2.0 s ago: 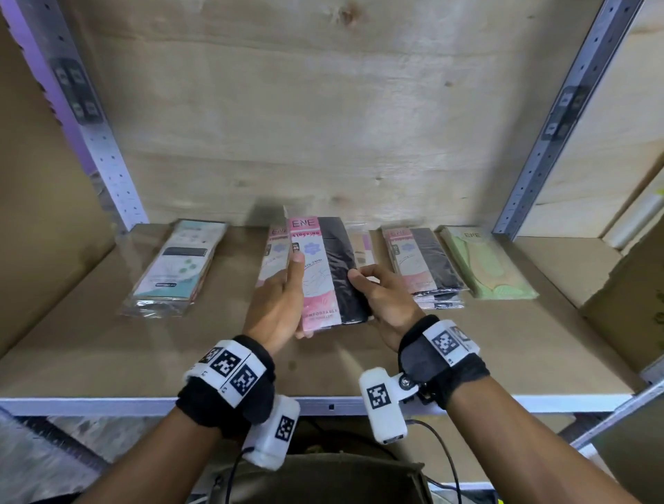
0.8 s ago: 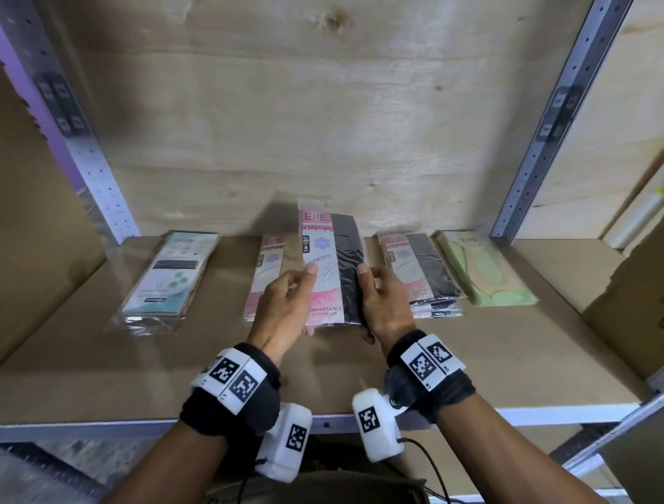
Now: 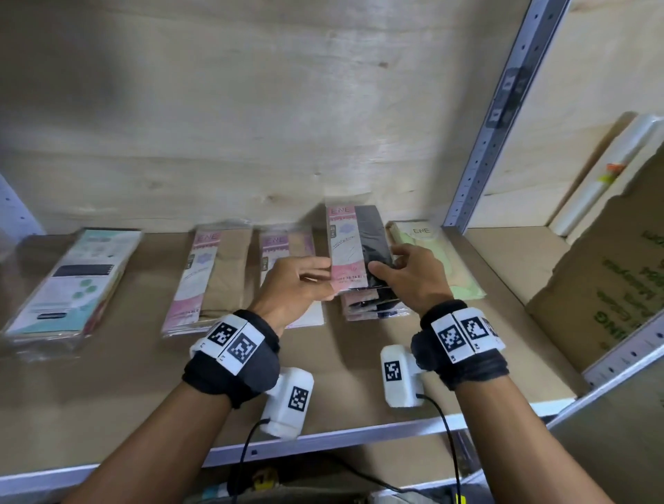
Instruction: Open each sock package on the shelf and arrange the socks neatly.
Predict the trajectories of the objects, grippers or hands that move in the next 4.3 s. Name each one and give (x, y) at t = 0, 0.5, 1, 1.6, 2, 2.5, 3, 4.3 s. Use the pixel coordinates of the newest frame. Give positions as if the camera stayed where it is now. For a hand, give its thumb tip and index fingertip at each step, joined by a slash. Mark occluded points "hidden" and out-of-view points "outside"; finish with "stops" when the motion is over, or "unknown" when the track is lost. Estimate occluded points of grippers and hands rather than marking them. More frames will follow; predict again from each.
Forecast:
pink-label black stocking package: (359, 245) (365, 263) stops
blue-label fishnet stocking package: (75, 283) (75, 283) (75, 283) (75, 283) (75, 283) (69, 283) (101, 264) (268, 334)
left hand: (336, 289)/(331, 262) (359, 300)/(349, 279) (340, 283)/(334, 268) (159, 269)/(160, 272) (31, 272)/(31, 281) outside (45, 301)/(46, 244) (181, 257)/(174, 302)
right hand: (372, 260)/(389, 246) (385, 274)/(391, 280) (388, 270)/(405, 259) (250, 296)/(249, 302) (113, 293)/(118, 302) (78, 323)/(80, 297) (125, 261)/(117, 250) (264, 296)/(259, 305)

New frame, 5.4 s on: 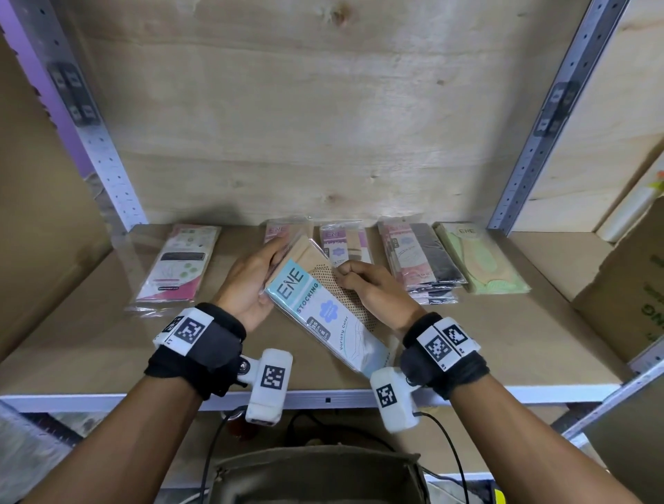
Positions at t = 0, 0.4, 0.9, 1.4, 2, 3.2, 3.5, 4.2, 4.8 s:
blue-label fishnet stocking package: (330, 307) (338, 280) (331, 262) (334, 260) (342, 258) (351, 259) (348, 252) stops
left hand: (287, 233)/(304, 250) (282, 223)/(318, 252) (299, 249)/(313, 270) (307, 245)/(319, 267) (323, 273)/(313, 259) (342, 283)/(329, 283) (339, 274)/(331, 274) (165, 267)/(157, 266) (155, 284)/(149, 299)
right hand: (333, 275)/(336, 292) (358, 257)/(356, 263) (352, 247)/(340, 269) (359, 247)/(345, 265) (347, 274)/(357, 265) (353, 285)/(368, 272) (359, 273)/(370, 261) (231, 267)/(228, 264) (187, 282)/(191, 273)

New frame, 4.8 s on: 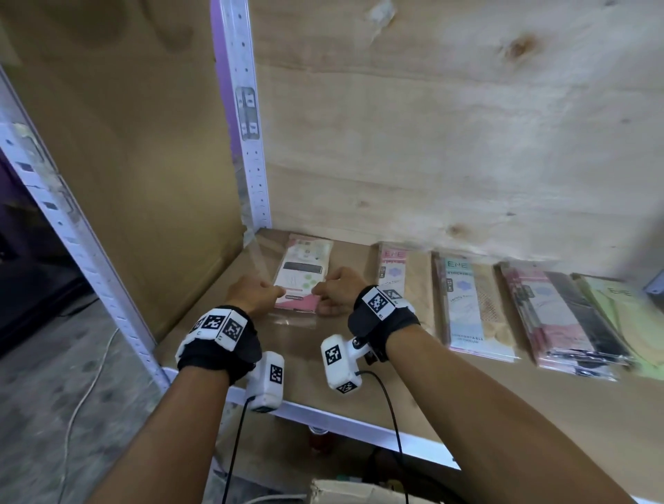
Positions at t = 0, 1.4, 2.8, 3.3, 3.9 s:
pink-label beige stocking package: (303, 273) (456, 335) (479, 360) (468, 342) (479, 304)
left hand: (285, 290)/(276, 303) (447, 314)/(440, 299) (431, 269)/(428, 309) (393, 247)/(433, 276) (463, 294)/(456, 326)
right hand: (313, 294)/(319, 286) (486, 315)/(492, 334) (495, 325)/(495, 345) (502, 320)/(499, 332) (519, 298)/(500, 316)

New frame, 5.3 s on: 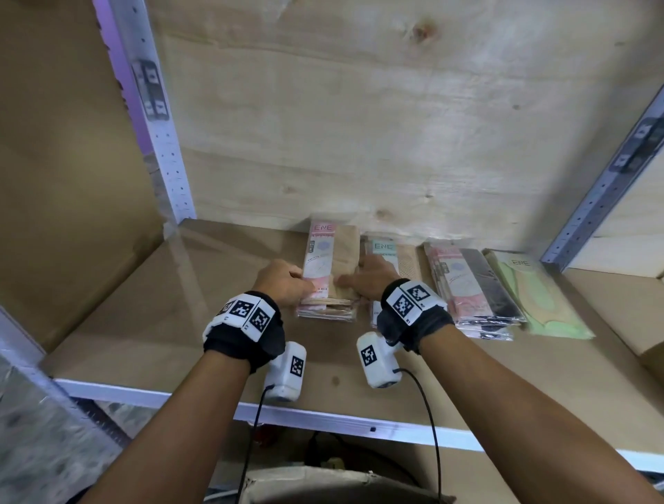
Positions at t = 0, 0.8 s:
left hand: (325, 282)/(314, 280) (314, 270)/(300, 263)

